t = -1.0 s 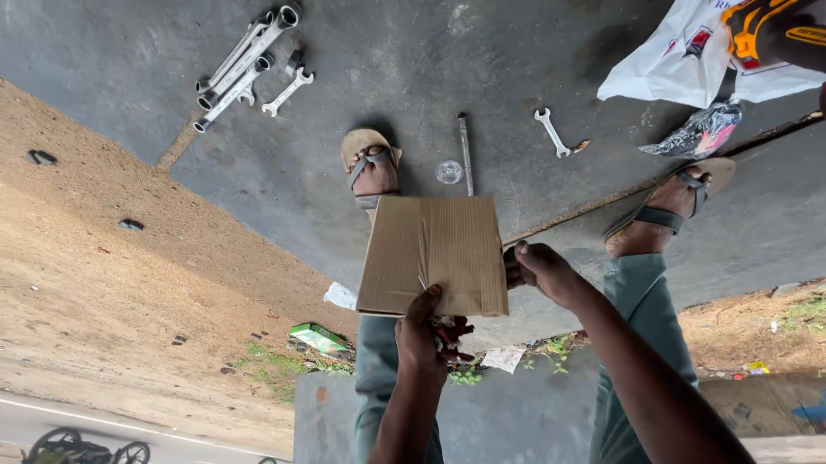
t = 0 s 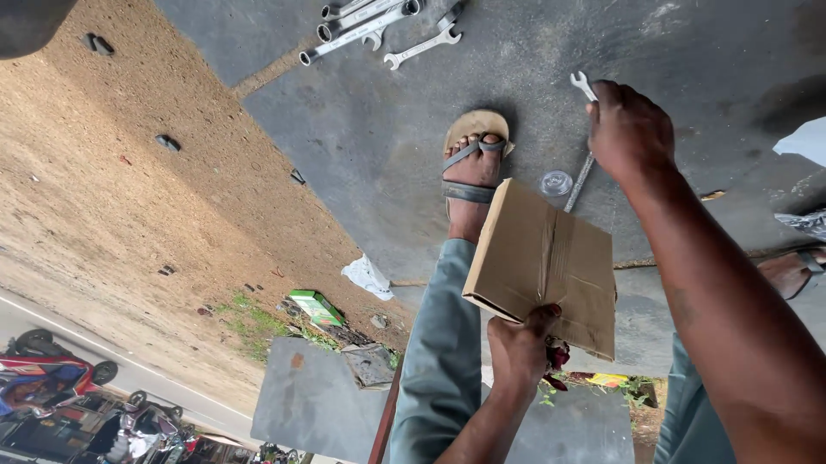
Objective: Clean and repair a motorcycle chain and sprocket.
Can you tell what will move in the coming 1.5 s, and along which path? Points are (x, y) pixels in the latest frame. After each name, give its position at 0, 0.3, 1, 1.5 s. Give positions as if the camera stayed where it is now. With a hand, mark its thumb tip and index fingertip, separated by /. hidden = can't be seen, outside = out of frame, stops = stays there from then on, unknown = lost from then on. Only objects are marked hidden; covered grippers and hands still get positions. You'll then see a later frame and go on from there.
flat brown cardboard box: (542, 268) (537, 268) (513, 255) (559, 266)
dark red rag: (555, 360) (551, 359) (537, 339) (553, 348)
left hand: (555, 311)/(557, 317) (543, 308)/(547, 308) (519, 292)/(527, 300) (556, 296)/(556, 300)
right hand: (598, 102)/(604, 94) (508, 16)/(509, 23) (661, 222)/(662, 215) (709, 332)/(713, 320)

